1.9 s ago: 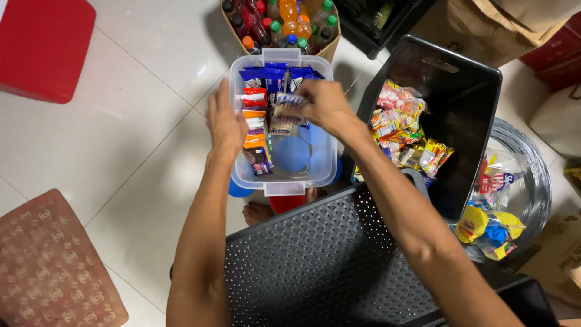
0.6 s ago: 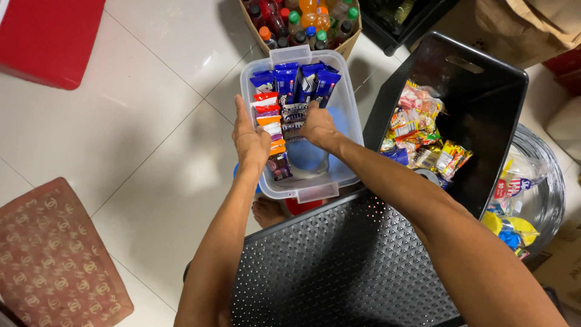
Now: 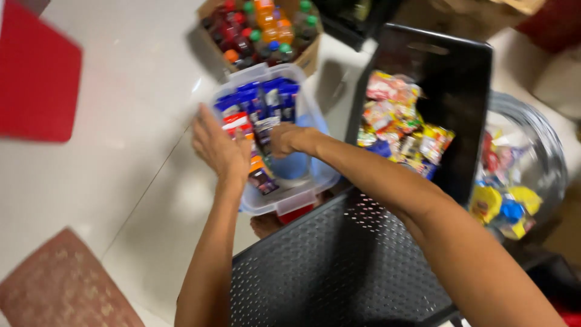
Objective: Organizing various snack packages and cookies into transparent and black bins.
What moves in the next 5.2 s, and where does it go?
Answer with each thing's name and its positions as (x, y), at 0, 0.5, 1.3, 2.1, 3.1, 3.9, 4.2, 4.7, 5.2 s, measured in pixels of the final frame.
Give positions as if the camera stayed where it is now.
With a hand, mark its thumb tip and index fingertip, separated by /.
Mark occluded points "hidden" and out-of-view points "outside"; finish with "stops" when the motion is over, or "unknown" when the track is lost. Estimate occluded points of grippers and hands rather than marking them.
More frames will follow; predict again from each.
SkyFlakes cracker packet: (268, 138) (245, 130) stops
pair of SkyFlakes cracker packets: hidden (446, 165) hidden (457, 152) (460, 117) (454, 133) (451, 134) (457, 148) (437, 158)
SkyFlakes cracker packet: hidden hidden hidden hidden hidden hidden (474, 125) (520, 153) (463, 155)
left hand: (239, 133)/(199, 106) (370, 106)/(326, 71) (458, 123)/(434, 98) (429, 170)/(445, 128) (461, 137)/(429, 101) (446, 137)/(437, 115) (431, 132)/(427, 117) (432, 142)/(428, 128) (439, 175)/(420, 142)
right hand: (280, 153)/(283, 151) (421, 109)/(412, 101) (410, 182)/(412, 168) (451, 169)/(451, 138) (427, 148)/(428, 134) (405, 156)/(406, 147) (466, 148)/(476, 131) (508, 186)/(524, 178) (485, 204)/(505, 166)

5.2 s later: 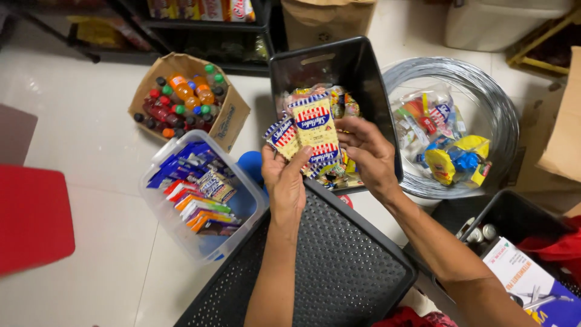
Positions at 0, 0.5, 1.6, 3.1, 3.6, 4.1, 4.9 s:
pair of SkyFlakes cracker packets: (286, 141) (240, 159) (213, 186) (193, 204) (141, 214) (124, 220) (152, 209)
SkyFlakes cracker packet: (314, 127) (147, 193) (103, 216) (82, 240) (37, 251) outside (9, 226)
left hand: (308, 150)/(287, 133) (264, 162)/(241, 152) (203, 183)/(194, 174) (187, 202)/(174, 190) (132, 213)/(123, 212) (121, 224)/(108, 223) (150, 214)/(140, 209)
right hand: (349, 153)/(345, 120) (284, 161)/(287, 153) (240, 155)/(240, 144) (222, 161)/(215, 145) (207, 162)/(191, 155) (194, 202)/(189, 193) (205, 202)/(212, 190)

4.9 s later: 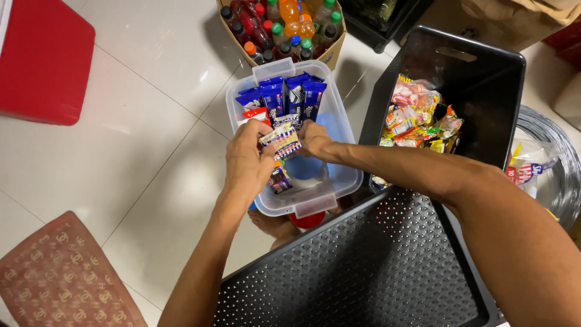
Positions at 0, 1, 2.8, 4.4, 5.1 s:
pair of SkyFlakes cracker packets: (281, 141) (296, 134) (295, 135) (294, 144) (296, 148)
SkyFlakes cracker packet: (290, 124) (297, 135) stops
left hand: (275, 143)/(269, 132) (278, 137)/(276, 119) (304, 166)/(303, 146) (295, 167)/(292, 162) (293, 169)/(289, 156)
right hand: (290, 147)/(302, 138) (316, 123)/(313, 122) unknown

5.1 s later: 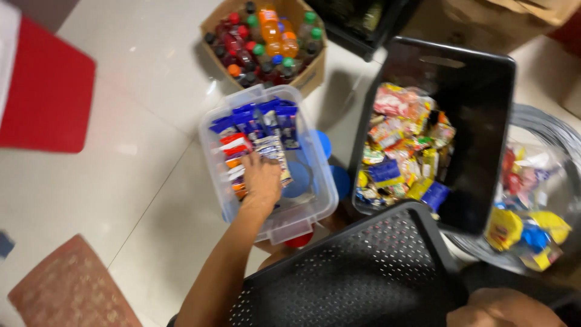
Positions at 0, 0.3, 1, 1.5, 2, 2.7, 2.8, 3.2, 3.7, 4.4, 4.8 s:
Rebisco Crackers packet: hidden hidden (418, 202) (418, 202) (418, 202) (418, 202) (418, 202) hidden hidden (387, 197) (419, 198)
blue and yellow cookie packet: (428, 193) (428, 193) (428, 193) (428, 193) (428, 193) (428, 193) (428, 193) (428, 193) (436, 167) (453, 155) (453, 155)
left hand: (273, 179)/(269, 166) (275, 170)/(268, 160) (368, 154)/(364, 143) (373, 168)/(373, 157) (370, 173)/(370, 162) (372, 175)/(369, 165) (372, 175)/(368, 165) (373, 176)/(370, 166) (383, 168)/(383, 157) (382, 177)/(383, 167) (379, 177)/(380, 163)

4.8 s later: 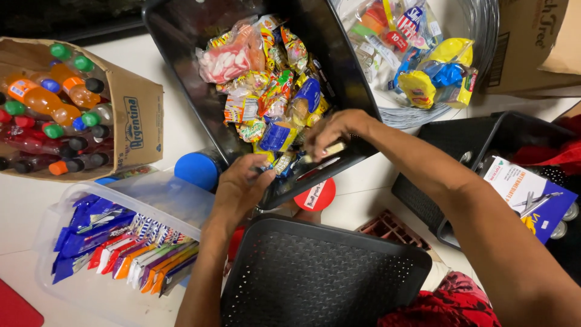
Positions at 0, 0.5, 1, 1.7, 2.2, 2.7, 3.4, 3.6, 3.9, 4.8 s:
Rebisco Crackers packet: (327, 151) (268, 150) (266, 156) (274, 160) (279, 160) (269, 158) (234, 186) (197, 211) (128, 290) outside
Rebisco Crackers packet: hidden hidden hidden hidden hidden (316, 129) (286, 145) (238, 174) (165, 256) (119, 304)
left hand: (272, 175)/(264, 157) (260, 159)/(256, 155) (260, 160)/(256, 156) (270, 162)/(267, 157) (273, 164)/(269, 160) (261, 159)/(257, 153) (227, 182)/(222, 170) (195, 201)/(189, 188) (138, 266)/(128, 247) outside/(105, 312)
right hand: (308, 155)/(303, 150) (287, 121)/(280, 136) (305, 157)/(304, 154) (308, 155)/(303, 155) (293, 151)/(297, 153) (328, 140)/(317, 131) (306, 123)/(293, 118) (274, 165)/(246, 148) (215, 225)/(178, 218) (142, 278)/(117, 264)

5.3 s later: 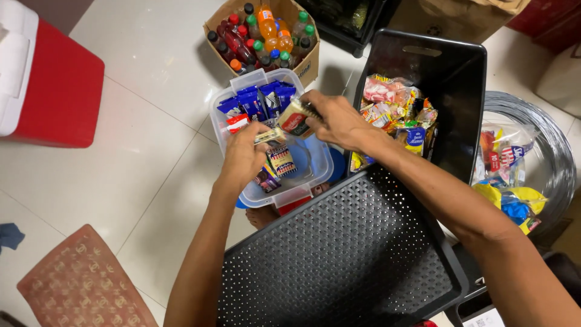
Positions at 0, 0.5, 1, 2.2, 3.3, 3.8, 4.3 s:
Rebisco Crackers packet: (270, 138) (278, 158) (280, 161) (272, 158) (282, 158) (282, 152) (291, 149)
Rebisco Crackers packet: (298, 118) (285, 130) (280, 134) (278, 174) (287, 161) stops
left hand: (264, 146)/(269, 133) (274, 167)/(274, 150) (269, 160)/(272, 152) (261, 171)/(268, 159) (273, 166)/(271, 162) (276, 169)/(269, 158) (297, 164)/(284, 149)
right hand: (310, 121)/(305, 101) (297, 129)/(289, 116) (301, 133)/(287, 123) (301, 174)/(291, 178) (309, 147)/(284, 141) (383, 143)/(366, 119) (443, 140)/(439, 125)

